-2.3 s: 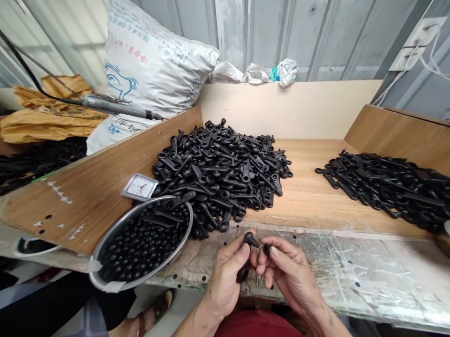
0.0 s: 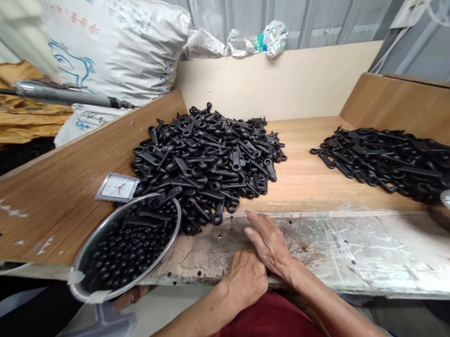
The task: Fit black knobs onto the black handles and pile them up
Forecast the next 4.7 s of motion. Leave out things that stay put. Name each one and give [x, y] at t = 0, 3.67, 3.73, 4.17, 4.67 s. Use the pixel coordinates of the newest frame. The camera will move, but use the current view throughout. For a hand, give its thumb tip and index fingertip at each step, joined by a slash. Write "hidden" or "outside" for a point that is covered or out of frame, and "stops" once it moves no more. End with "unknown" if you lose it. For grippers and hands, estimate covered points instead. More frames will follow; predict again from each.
small black knob: hidden hidden hidden [149, 245] [249, 245]
right hand: [255, 226]/[247, 212] [133, 246]/[134, 257] [131, 245]/[132, 254] [141, 241]/[147, 244] [249, 250]/[244, 242]

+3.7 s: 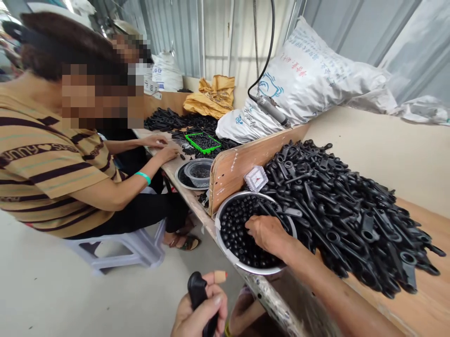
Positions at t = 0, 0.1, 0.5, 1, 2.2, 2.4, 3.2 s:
small black knob: hidden hidden [318, 263] outside outside outside hidden
right hand: [251, 230]/[248, 239] [251, 228]/[249, 236] [319, 255]/[307, 256] outside outside outside [383, 314]/[375, 281]

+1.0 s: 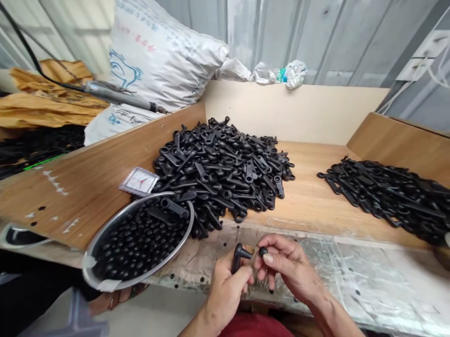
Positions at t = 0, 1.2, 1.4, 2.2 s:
black plastic handle: [237, 260] [246, 266] [248, 261] hidden
small black knob: [263, 253] [259, 264] [260, 260] hidden
left hand: [250, 265]/[252, 269] [244, 264]/[251, 253] [246, 261]/[253, 253] [259, 263]/[265, 267]
right hand: [264, 257]/[258, 250] [260, 264]/[255, 261] [262, 259]/[255, 261] [257, 231]/[253, 212]

